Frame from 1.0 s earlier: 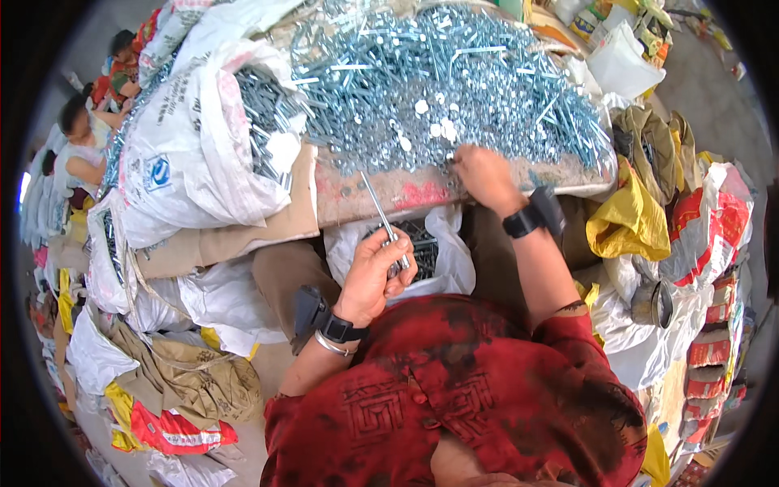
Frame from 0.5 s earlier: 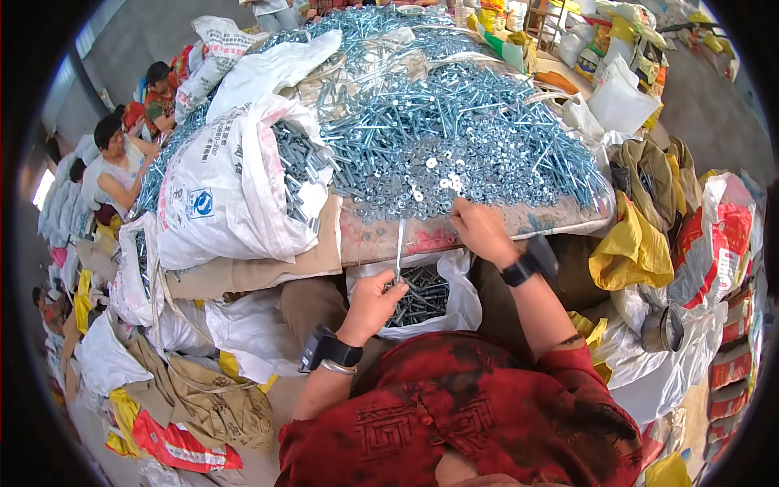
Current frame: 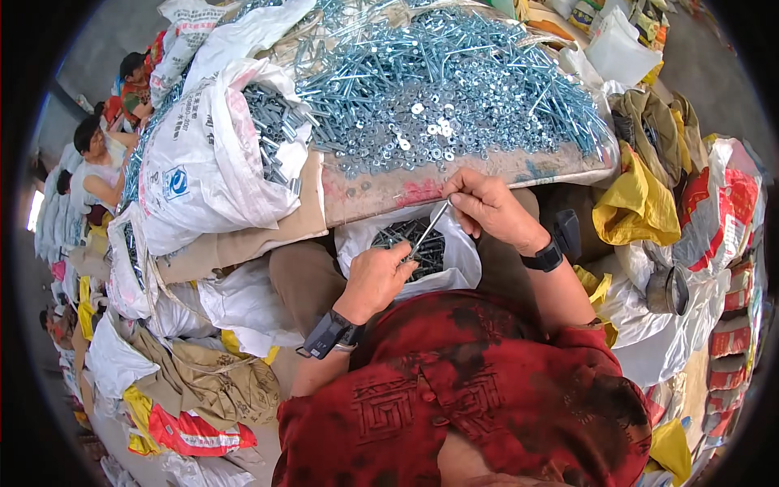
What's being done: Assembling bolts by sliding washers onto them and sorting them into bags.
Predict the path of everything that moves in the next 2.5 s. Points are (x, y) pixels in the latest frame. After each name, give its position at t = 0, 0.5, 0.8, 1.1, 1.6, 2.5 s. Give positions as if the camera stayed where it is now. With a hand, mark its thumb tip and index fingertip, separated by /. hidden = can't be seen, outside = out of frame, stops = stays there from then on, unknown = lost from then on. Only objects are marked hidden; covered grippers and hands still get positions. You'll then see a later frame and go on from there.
long silver bolt: (427, 230) (420, 231) (410, 203) (423, 210) (466, 213) (444, 208)
small silver washer: (448, 200) (430, 216) (408, 229) (415, 236) hidden hidden
left hand: (415, 264)/(404, 260) (405, 258)/(395, 253) (418, 244)/(415, 251) (419, 249)/(418, 252) (446, 253)/(437, 248) (442, 250)/(439, 239)
right hand: (455, 194)/(447, 197) (442, 198)/(425, 208) (486, 147)/(492, 146) (466, 161)/(465, 160) (453, 234)/(450, 225) (411, 223)/(387, 216)

